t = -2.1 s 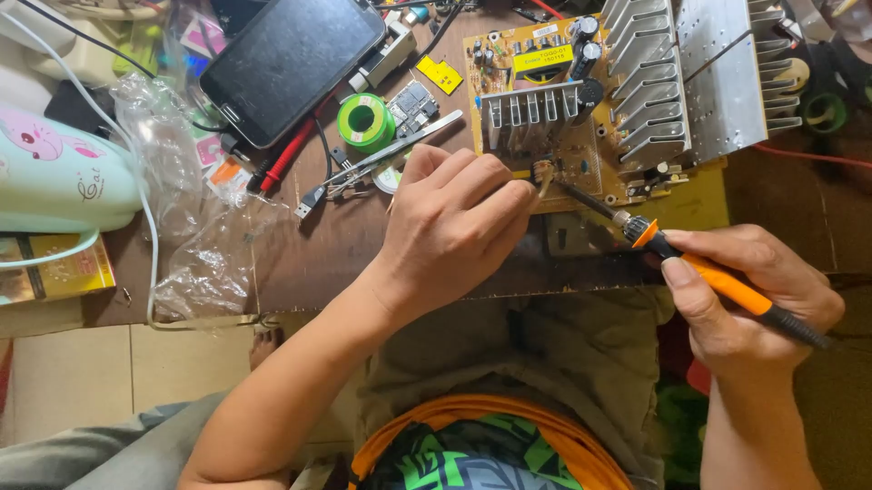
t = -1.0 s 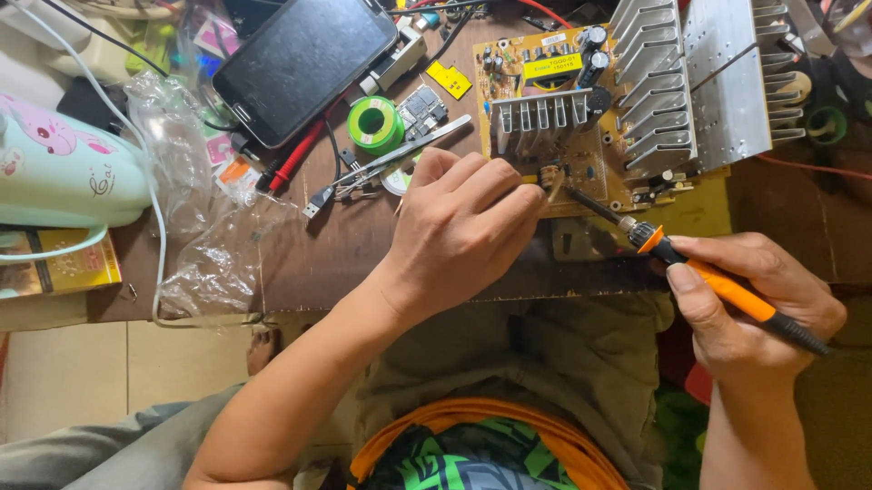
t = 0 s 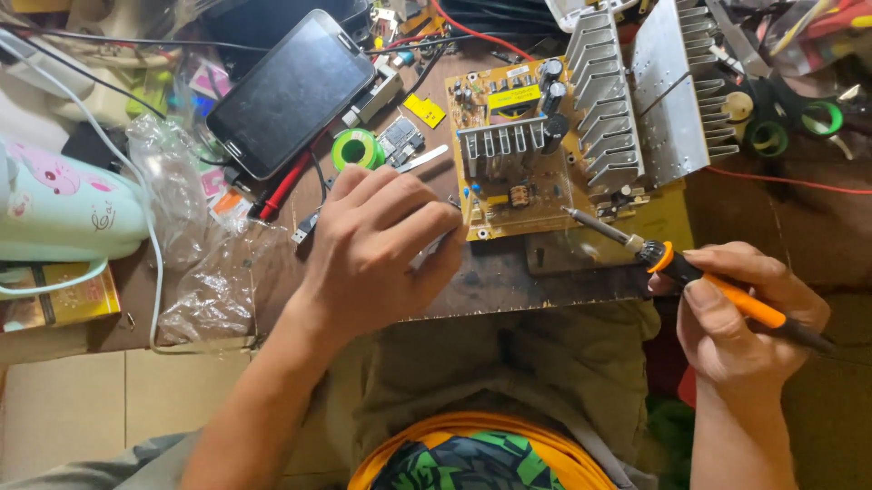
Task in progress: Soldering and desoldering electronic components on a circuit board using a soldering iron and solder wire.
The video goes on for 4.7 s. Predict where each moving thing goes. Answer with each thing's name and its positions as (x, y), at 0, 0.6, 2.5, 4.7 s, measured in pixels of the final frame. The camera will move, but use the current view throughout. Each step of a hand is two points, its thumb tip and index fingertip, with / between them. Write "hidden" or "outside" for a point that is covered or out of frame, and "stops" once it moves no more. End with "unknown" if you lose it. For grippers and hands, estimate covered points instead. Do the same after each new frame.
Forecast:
left hand: (459, 209)/(442, 233) (463, 190)/(454, 200) (461, 244)/(435, 225) (433, 306)/(404, 287)
right hand: (695, 286)/(695, 255) (667, 291)/(689, 268) unknown

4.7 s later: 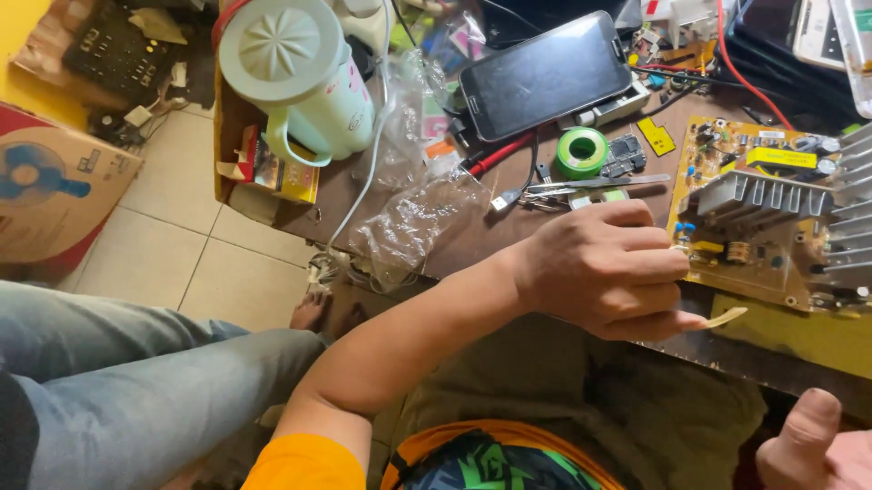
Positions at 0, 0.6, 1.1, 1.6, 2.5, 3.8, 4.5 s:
metal tweezers: (599, 185) (599, 185) (599, 185) (600, 164) stops
white spool with green and white label: (599, 199) (599, 199) (599, 199) (626, 196) (618, 194) stops
small black diode with wire leads: hidden hidden hidden (543, 203) (546, 241) (630, 231) outside
small black diode with wire leads: hidden hidden hidden (540, 211) (535, 264) (557, 275) (557, 275)
left hand: (704, 325)/(641, 295) (559, 76)/(584, 133) (625, 37)/(611, 106) (602, 49)/(588, 107) (587, 47)/(568, 120) (692, 146)/(642, 159) (758, 305)/(812, 215)

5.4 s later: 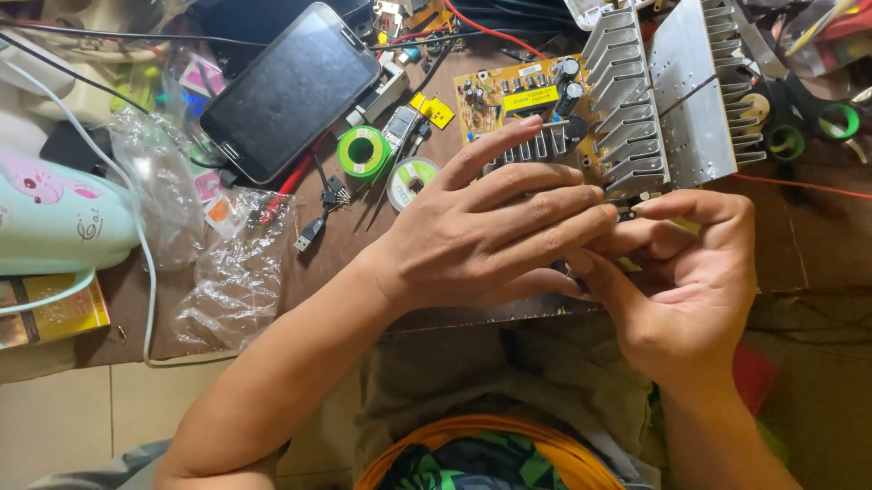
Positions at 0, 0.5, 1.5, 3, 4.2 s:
small black diode with wire leads: (623, 214) (594, 247) (557, 266) (559, 250) (574, 238)
left hand: (598, 292)/(612, 212) (588, 291)/(603, 206) (591, 278)/(621, 214) (582, 263)/(596, 207) (580, 254)/(585, 207)
right hand: (575, 265)/(653, 218) (618, 245)/(625, 231) (563, 257)/(577, 261) (566, 245)/(576, 243) (570, 240)/(578, 230)

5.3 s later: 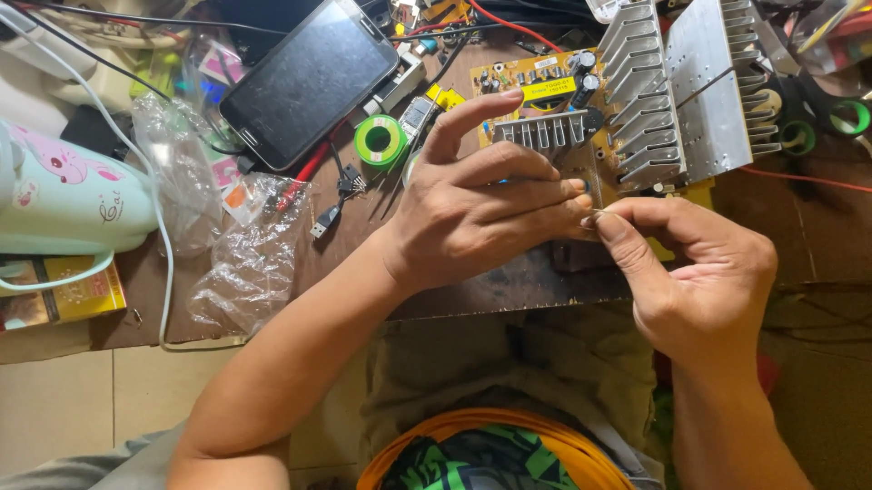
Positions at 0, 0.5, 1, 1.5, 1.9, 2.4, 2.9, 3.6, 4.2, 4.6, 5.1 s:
small black diode with wire leads: (594, 218) (604, 215) (599, 222) (580, 184) (583, 191) (592, 201) (592, 211) (598, 227) (573, 214) (572, 204) (561, 212)
left hand: (577, 207)/(588, 201) (577, 208)/(593, 189) (576, 210)/(596, 201) (557, 193)/(575, 165) (545, 188)/(575, 169) (566, 200)/(584, 182) (569, 199)/(589, 188) (573, 224)/(598, 197) (550, 170)/(548, 177) (559, 181)/(555, 188) (551, 188)/(556, 187)
right hand: (605, 213)/(605, 215) (654, 212)/(648, 194) (602, 233)/(617, 207) (588, 187)/(605, 177) (590, 191)/(612, 178) (609, 214)/(611, 191) (609, 208)/(602, 215) (596, 234)/(656, 201) (582, 222)/(640, 190) (571, 214)/(588, 199) (569, 208)/(576, 201)

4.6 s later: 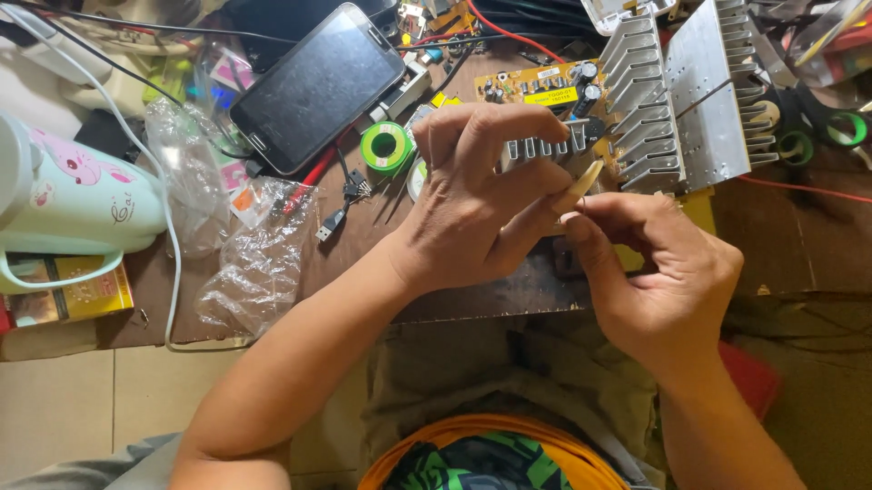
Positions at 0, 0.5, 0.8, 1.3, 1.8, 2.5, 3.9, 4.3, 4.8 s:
small black diode with wire leads: (574, 210) (563, 217) (560, 217) (563, 207) (581, 251) (573, 235) (589, 234) (591, 236) (589, 228)
left hand: (562, 188)/(557, 194) (554, 194)/(558, 193) (551, 191)/(553, 198) (554, 197)/(554, 193) (536, 221)/(501, 188) (516, 221)/(516, 224) (545, 237)/(551, 241) (559, 263)/(572, 271) (559, 256)/(567, 264)
right hand: (573, 220)/(589, 205) (571, 214)/(578, 207) (567, 218)/(573, 213) (574, 209)/(590, 198) (595, 248)/(600, 243) (588, 238)/(590, 231) (599, 244)/(612, 238) (597, 241)/(629, 239) (604, 235)/(642, 235)

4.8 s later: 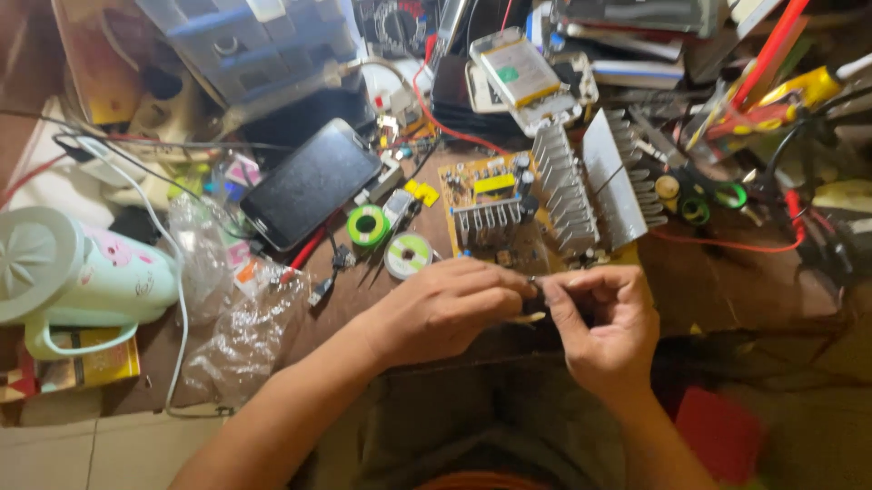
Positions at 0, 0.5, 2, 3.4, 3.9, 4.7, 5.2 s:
orange and black soldering iron: hidden hidden hidden hidden hidden (689, 384) (636, 362)
small black diode with wire leads: (534, 283) (535, 294) (476, 313) (488, 311) stops
left hand: (508, 306)/(517, 313) (517, 312)/(515, 313) (452, 318)/(450, 323) (479, 328)/(476, 336) (468, 322)/(468, 329) (465, 306)/(463, 317) (481, 303)/(477, 311)
right hand: (550, 289)/(579, 287) (543, 286)/(576, 286) (485, 323)/(493, 305) unknown

